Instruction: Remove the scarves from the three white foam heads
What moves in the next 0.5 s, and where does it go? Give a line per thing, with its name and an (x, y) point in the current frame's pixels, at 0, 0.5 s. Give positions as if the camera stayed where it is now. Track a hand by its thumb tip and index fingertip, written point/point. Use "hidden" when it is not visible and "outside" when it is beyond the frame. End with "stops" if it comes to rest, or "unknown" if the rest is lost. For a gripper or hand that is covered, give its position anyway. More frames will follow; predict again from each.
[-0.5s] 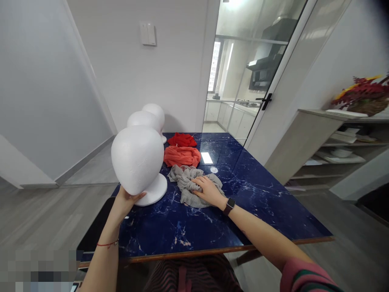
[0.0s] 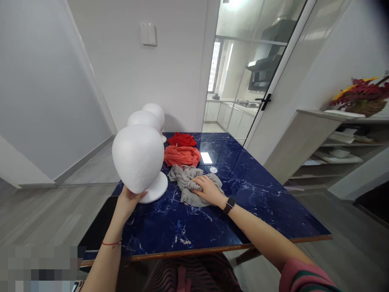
left hand: (146, 190)/(137, 179) (193, 232)/(198, 216)

